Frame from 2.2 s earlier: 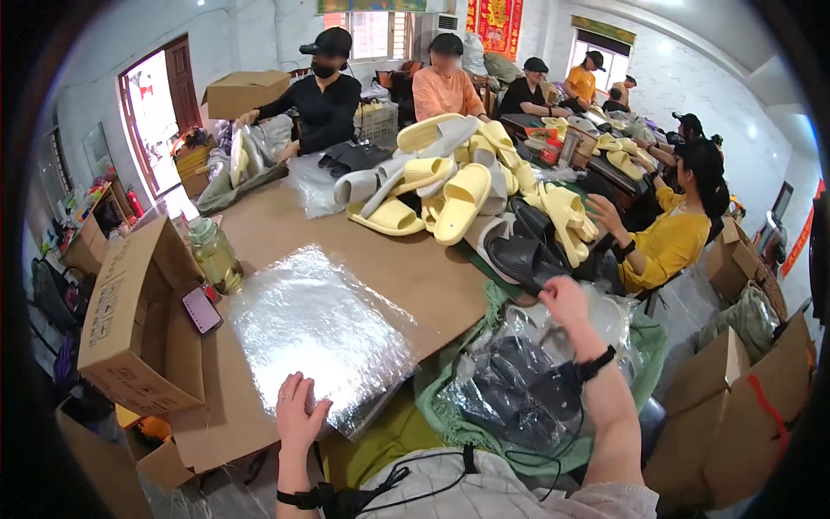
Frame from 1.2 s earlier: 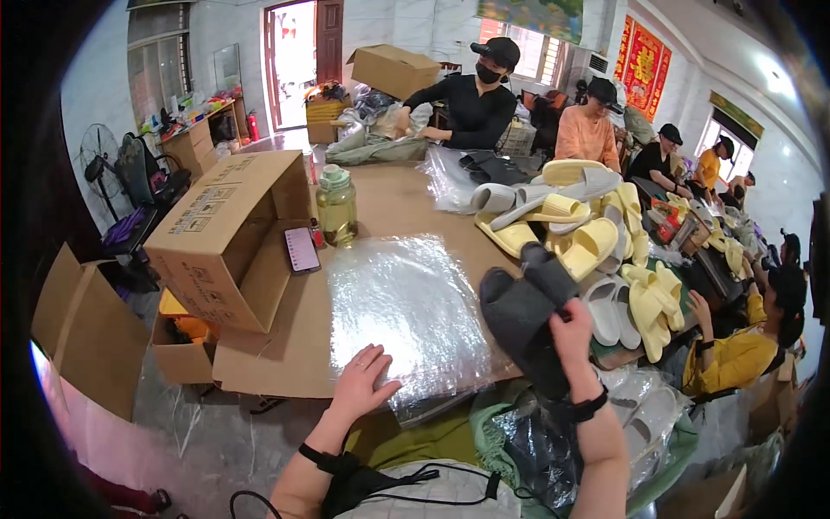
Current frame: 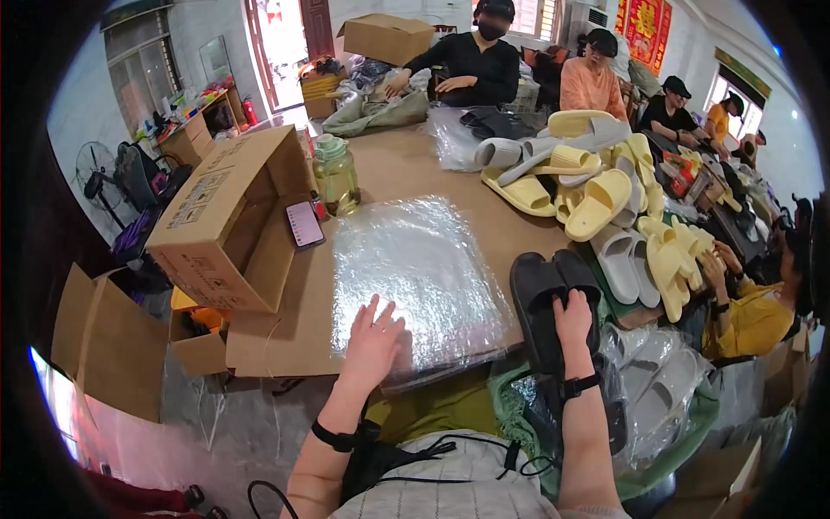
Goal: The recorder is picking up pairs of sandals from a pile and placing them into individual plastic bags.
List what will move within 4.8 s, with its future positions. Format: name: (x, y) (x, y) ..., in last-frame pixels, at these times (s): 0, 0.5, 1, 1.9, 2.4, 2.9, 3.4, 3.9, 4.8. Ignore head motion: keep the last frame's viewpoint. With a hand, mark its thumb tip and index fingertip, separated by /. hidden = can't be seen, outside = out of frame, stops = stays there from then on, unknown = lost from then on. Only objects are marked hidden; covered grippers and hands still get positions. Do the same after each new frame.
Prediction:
pair of black sandals: (555, 305) (556, 304) (558, 301) (559, 314) (474, 375) (485, 372) (471, 344) (442, 335) (421, 279)
left hand: (396, 344)/(399, 322) (425, 366)/(424, 345) (417, 337)/(417, 334) (418, 328)/(423, 322) (417, 324)/(427, 320) (417, 326)/(427, 313) (453, 357)/(464, 334) (448, 361)/(465, 339) (363, 329)/(361, 326)
right hand: (556, 298)/(568, 299) (555, 298)/(568, 300) (560, 298)/(572, 306) (570, 328)/(579, 322) (496, 394)/(501, 381) (501, 386)/(505, 370) (477, 350)/(489, 345) (452, 350)/(457, 340) (438, 354)/(440, 336)

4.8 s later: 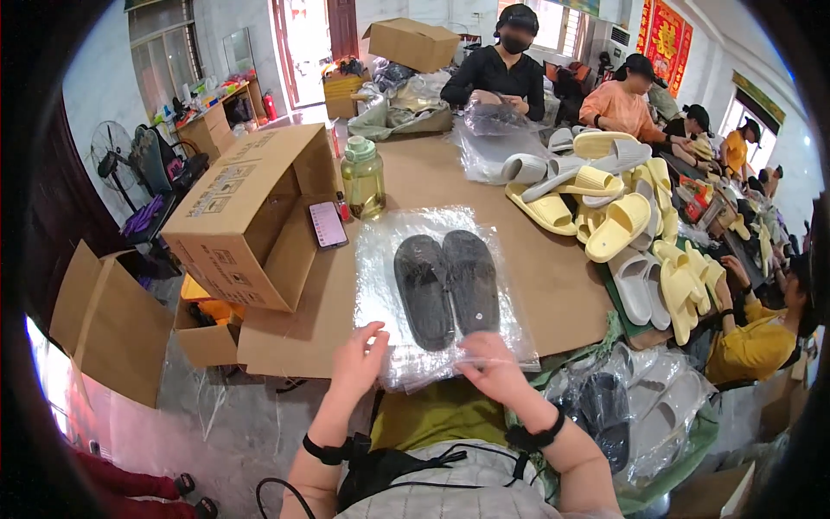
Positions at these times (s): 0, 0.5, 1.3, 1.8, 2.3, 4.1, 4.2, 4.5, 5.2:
pair of black sandals: (447, 288) (447, 288) (447, 288) (447, 288) (447, 288) (590, 367) (609, 374) (661, 402) (667, 411)
clear plastic bag: (444, 298) (451, 302) (458, 301) (457, 296) (452, 294) (598, 371) (615, 377) (660, 407) (670, 411)
left hand: (386, 335)/(382, 331) (405, 360)/(403, 362) (386, 350)/(389, 347) (423, 347)/(408, 307) (425, 351)/(408, 311) (432, 371)/(400, 313) stops
right hand: (459, 364)/(462, 346) (539, 336)/(536, 343) (538, 329)/(539, 328) (479, 358)/(494, 319) (474, 363)/(499, 318) (595, 368)/(600, 376) (611, 372)/(614, 380) (660, 397)/(660, 410) (599, 281)/(610, 281)

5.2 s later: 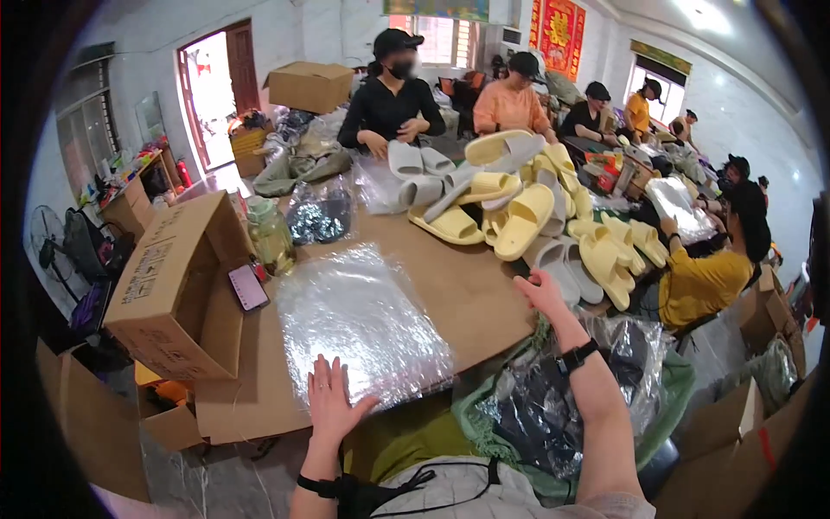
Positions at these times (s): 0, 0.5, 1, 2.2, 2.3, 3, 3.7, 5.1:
pair of yellow sandals: (521, 222) (525, 208) (490, 199) (475, 290) stops
stack of clear plastic bags: (680, 209) (680, 209) (680, 209) (680, 209) (680, 209) (604, 277) (588, 270) (346, 327)
left hand: (376, 399)/(335, 361) (381, 401)/(339, 363) (380, 400)/(338, 362) (370, 401)/(331, 362) (371, 401)/(332, 362) (368, 400)/(331, 362) (369, 400)/(331, 363) (331, 389)/(330, 363)
right hand: (517, 279)/(531, 276) (524, 237)/(523, 232) (530, 221)/(524, 218) (635, 279)/(613, 265) (639, 272)/(616, 259) (667, 293)/(652, 289) (637, 284)/(626, 279) (388, 351)/(381, 346)

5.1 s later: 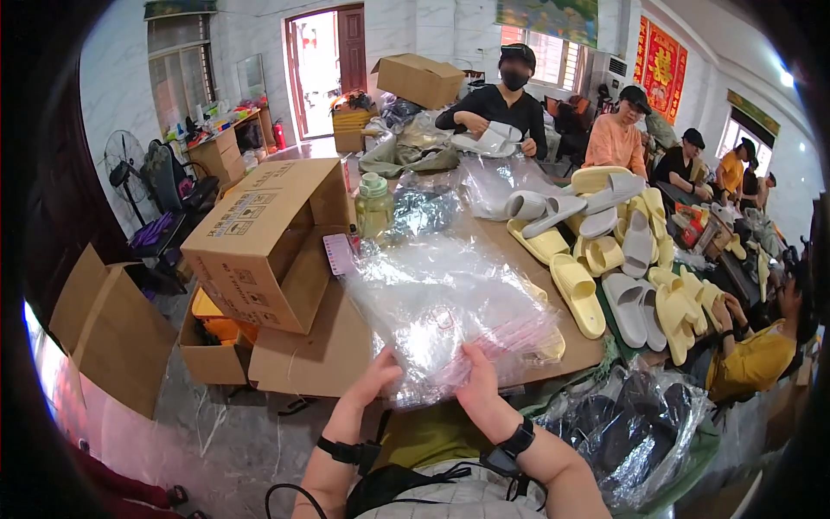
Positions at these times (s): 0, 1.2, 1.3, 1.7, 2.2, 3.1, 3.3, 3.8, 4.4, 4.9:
pair of yellow sandals: (565, 306) (565, 306) (565, 306) (565, 306) (552, 304) (601, 309) (586, 315) (585, 334) (510, 415) (491, 357)
stack of clear plastic bags: (444, 311) (443, 332) (443, 330) (447, 332) (447, 321) (473, 316) stops
clear plastic bag: hidden (435, 329) (434, 327) (438, 330) (436, 321) (464, 317) (464, 317) (468, 318) (465, 314) (474, 315)
left hand: (401, 367)/(404, 343) (375, 339)/(380, 337) (374, 336)/(381, 336) (376, 335)/(379, 331) (369, 329)/(360, 315) (419, 341)/(388, 310) (427, 344)/(406, 309) (445, 377)/(446, 357) (458, 350)/(457, 344) (477, 369)/(483, 360)
right hand: (465, 345)/(459, 339) (493, 337)/(502, 331) (491, 332)/(501, 325) (496, 342)/(512, 331) (508, 311)/(525, 295) (605, 309)/(612, 315) (593, 312)/(600, 319) (584, 331)/(591, 338) (514, 427)/(519, 413) (487, 355)/(500, 361)

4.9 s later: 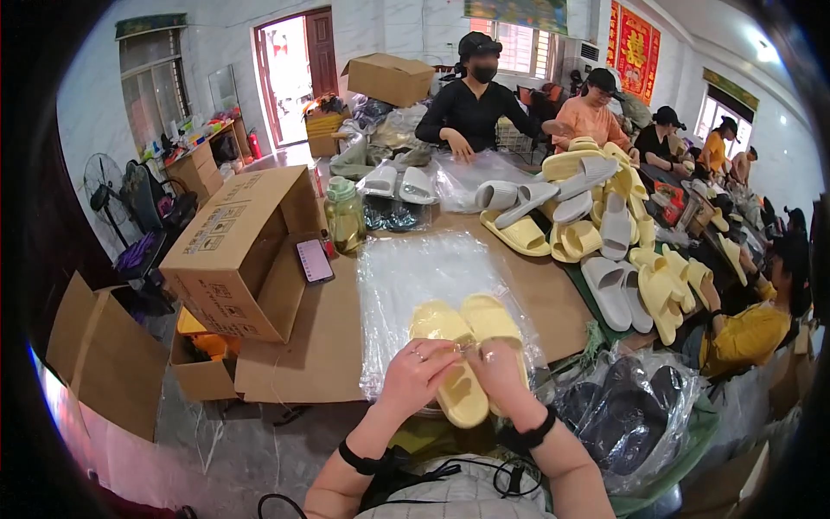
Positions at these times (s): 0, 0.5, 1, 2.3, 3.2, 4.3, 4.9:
pair of yellow sandals: (467, 353) (442, 301) (444, 309) (444, 309) (444, 309) (444, 309) (436, 304)
left hand: (454, 366)/(458, 357) (414, 368)/(415, 350) (385, 388)/(396, 379) (372, 363)/(373, 365) (420, 378)/(409, 344) (421, 378)/(405, 344) (424, 382)/(401, 342)
right hand: (466, 351)/(480, 356) (437, 331)/(449, 306) (536, 360)/(530, 340) (512, 349)/(517, 352) (428, 392)/(429, 358) (441, 355)/(456, 326) (428, 296)/(439, 301)

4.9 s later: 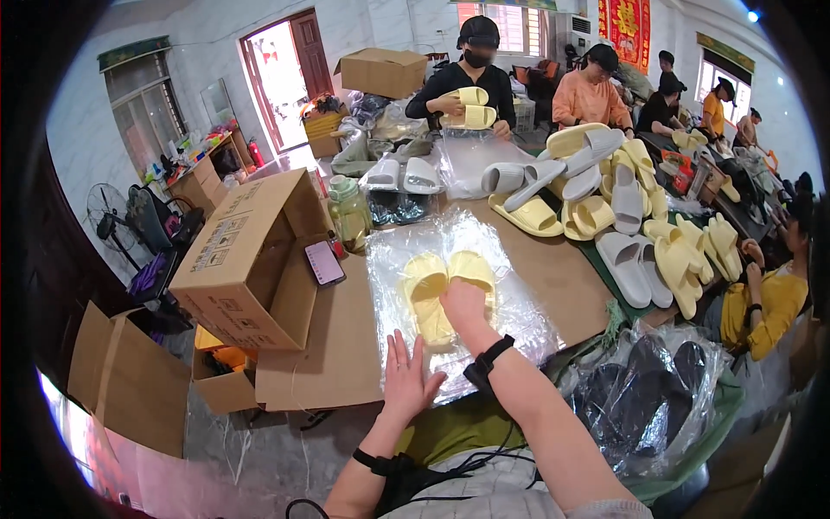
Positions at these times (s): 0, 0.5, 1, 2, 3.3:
pair of yellow sandals: (449, 296) (498, 317) (691, 388) (681, 431) (686, 442)
clear plastic bag: (454, 296) (497, 319) (688, 398) (682, 429) (686, 439)
pair of gray sandals: (633, 269) (633, 269) (633, 269) (633, 269) (606, 289)
right hand: (442, 288)/(453, 291) (494, 315)/(501, 317) (692, 390)/(694, 397) (670, 449)/(667, 451) (589, 324)/(612, 314)

